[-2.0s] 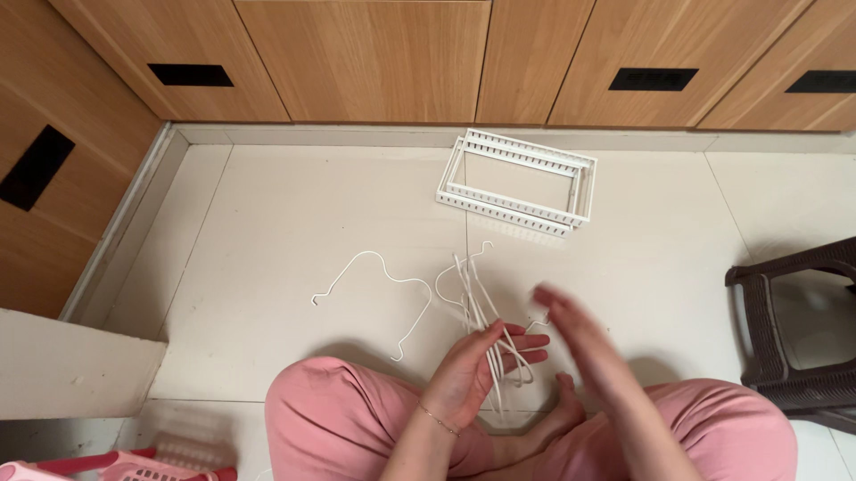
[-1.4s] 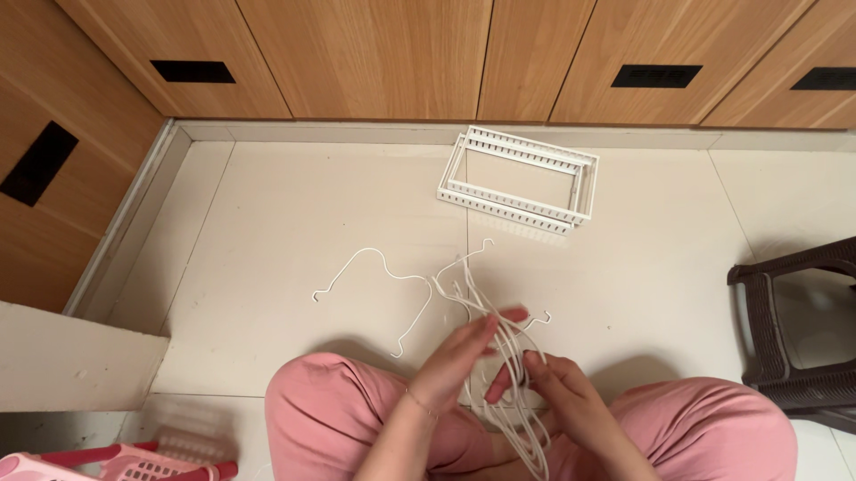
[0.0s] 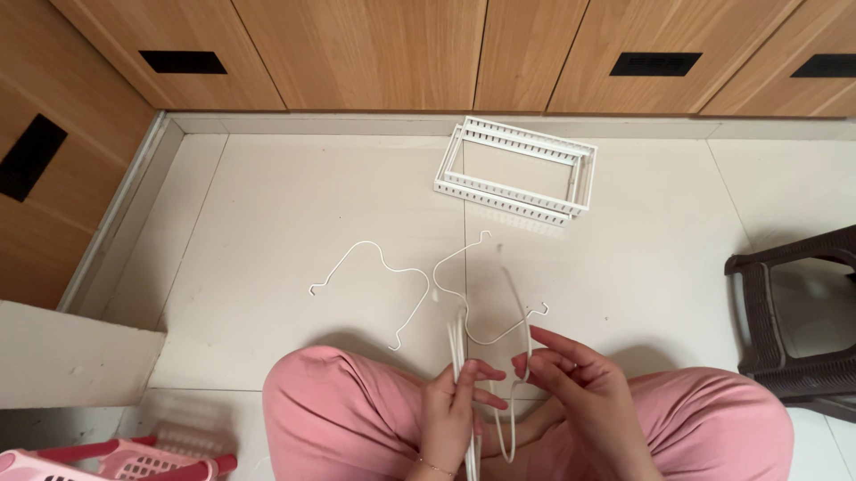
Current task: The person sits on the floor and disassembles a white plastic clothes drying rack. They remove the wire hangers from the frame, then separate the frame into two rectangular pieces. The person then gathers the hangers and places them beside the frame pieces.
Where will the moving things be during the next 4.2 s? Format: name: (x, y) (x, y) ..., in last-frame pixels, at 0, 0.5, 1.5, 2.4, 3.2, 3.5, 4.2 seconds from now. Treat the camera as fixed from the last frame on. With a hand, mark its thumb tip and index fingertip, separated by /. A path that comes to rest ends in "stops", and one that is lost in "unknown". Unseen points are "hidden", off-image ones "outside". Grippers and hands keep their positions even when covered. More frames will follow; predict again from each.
bunch of white wire hangers: (463, 387) (474, 387) (545, 361) (596, 298) (600, 310) (591, 305) (575, 314)
white wire hanger: (519, 355) (493, 344) hidden hidden hidden hidden hidden
white wire hanger: (468, 294) (468, 294) (468, 294) (478, 291) (497, 339) (535, 298) hidden
left hand: (472, 363)/(493, 376) (483, 360)/(493, 357) (551, 380)/(547, 360) (446, 279)/(433, 259) (483, 316)/(489, 325) (528, 323)/(528, 322) (551, 289)/(537, 287)
right hand: (542, 363)/(532, 335) (508, 352)/(502, 332) (575, 340)/(548, 342) (601, 314)/(582, 310) (613, 309)/(586, 296) (587, 323)/(571, 311) (573, 325)/(555, 312)

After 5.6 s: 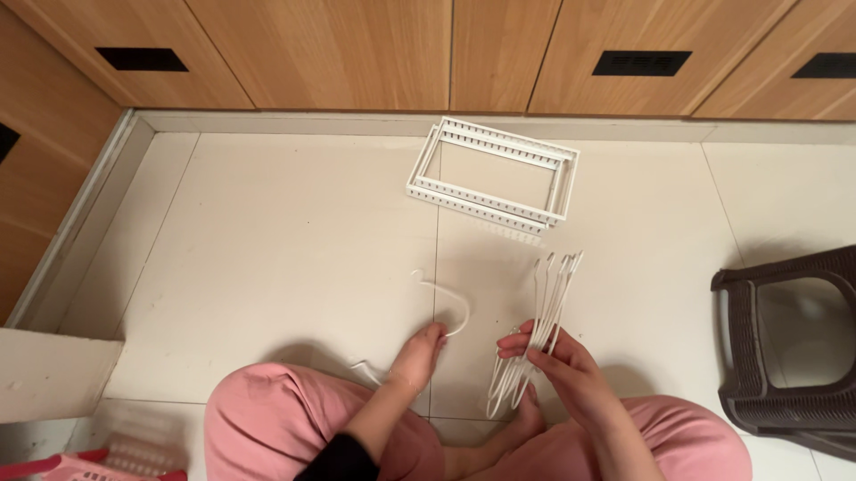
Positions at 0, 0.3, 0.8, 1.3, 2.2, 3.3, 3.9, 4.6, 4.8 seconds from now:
bunch of white wire hangers: (538, 337) (533, 329) (477, 358) (456, 360) (431, 351) (439, 341) (437, 349) (440, 350) (443, 353)
white wire hanger: (428, 334) (454, 333) hidden hidden hidden hidden hidden hidden hidden
white rectangular plastic frame: (498, 168) (498, 168) (498, 168) (498, 168) (498, 168) (493, 169) (494, 188) (447, 228) (448, 239)
white rectangular plastic frame: (486, 180) (486, 180) (486, 180) (486, 180) (486, 180) (477, 177) (480, 194) (436, 234) (437, 244)
left hand: (439, 339)/(440, 332) (442, 366)/(458, 347) (446, 382)/(455, 372) (476, 413)/(477, 403) (419, 364)/(413, 361) (438, 353)/(431, 337) (403, 330)/(386, 318) (404, 342)/(385, 319) (406, 343)/(385, 322)
right hand: (533, 351)/(520, 332) (527, 348)/(514, 332) (475, 360)/(462, 340) (465, 342)/(447, 350) (473, 347)/(473, 354) (475, 219)/(480, 184) (467, 228)/(464, 213) (449, 274)/(437, 264) (459, 285)/(443, 269)

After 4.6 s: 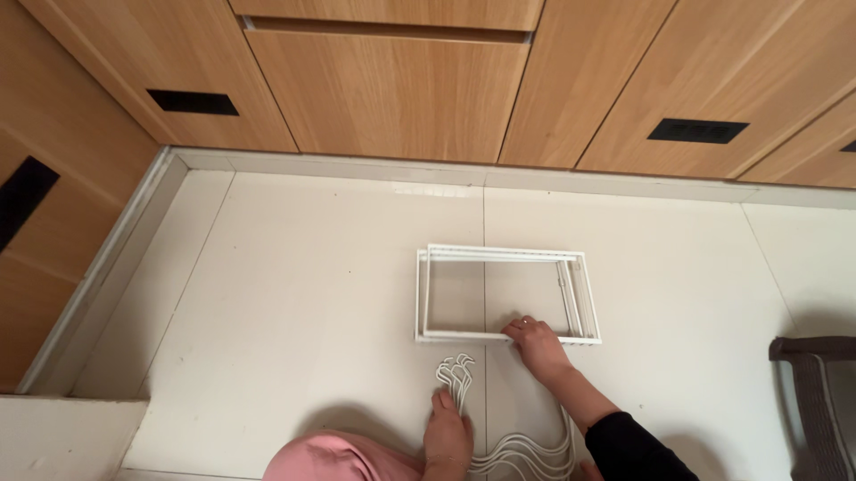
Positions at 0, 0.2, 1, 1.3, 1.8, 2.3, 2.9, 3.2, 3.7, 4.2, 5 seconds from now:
bunch of white wire hangers: (510, 430) (513, 434) (479, 447) (464, 441) (467, 435) (411, 413) (365, 378) (368, 378) (375, 377) stops
white rectangular plastic frame: (508, 293) (513, 306) (516, 312) (516, 312) (510, 304) (527, 293) (543, 336) (542, 369) (547, 371) (569, 355) (725, 387)
white rectangular plastic frame: (496, 298) (500, 311) (501, 311) (501, 311) (494, 303) (509, 293) (523, 330) (519, 362) stops
left hand: (467, 418)/(446, 390) (470, 420)/(446, 394) (420, 409)/(417, 408) (406, 408)/(404, 408) (407, 412)/(406, 408) (365, 378)/(357, 384) (329, 385)/(309, 383) (372, 370)/(343, 351) (471, 374)/(451, 376) (482, 357)/(472, 368) (595, 434)/(594, 421)
right hand: (519, 346)/(506, 334) (533, 359)/(516, 341) (530, 444)/(544, 439) (511, 424)/(536, 405) (516, 354)/(509, 340) (535, 343)/(528, 331) (542, 389)/(534, 375) (544, 430)/(534, 409) (628, 386)/(637, 393) (650, 349)/(648, 370) (843, 435)/(815, 448)

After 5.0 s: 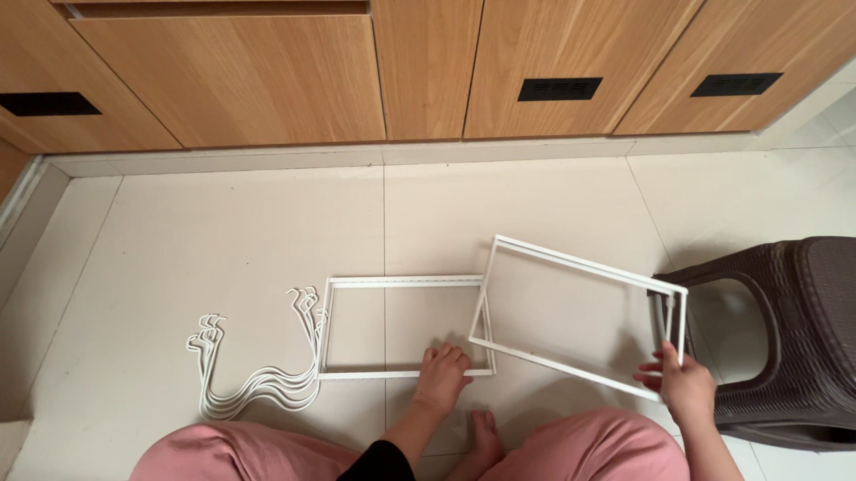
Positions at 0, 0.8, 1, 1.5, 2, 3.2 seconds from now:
white rectangular plastic frame: (580, 318) (595, 329) (596, 324) (588, 319) (586, 326) (556, 329)
white rectangular plastic frame: (407, 327) (397, 314) (397, 315) (399, 323) (400, 325) (385, 329)
left hand: (469, 380)/(467, 369) (459, 368)/(452, 356) (460, 370)/(454, 358) (461, 379)/(456, 367) (462, 381)/(457, 369) (326, 325)/(305, 306)
right hand: (668, 343)/(653, 359) (683, 353)/(668, 372) (683, 340)/(672, 359) (677, 316)/(675, 336) (670, 325)/(670, 345) (630, 325)/(642, 337)

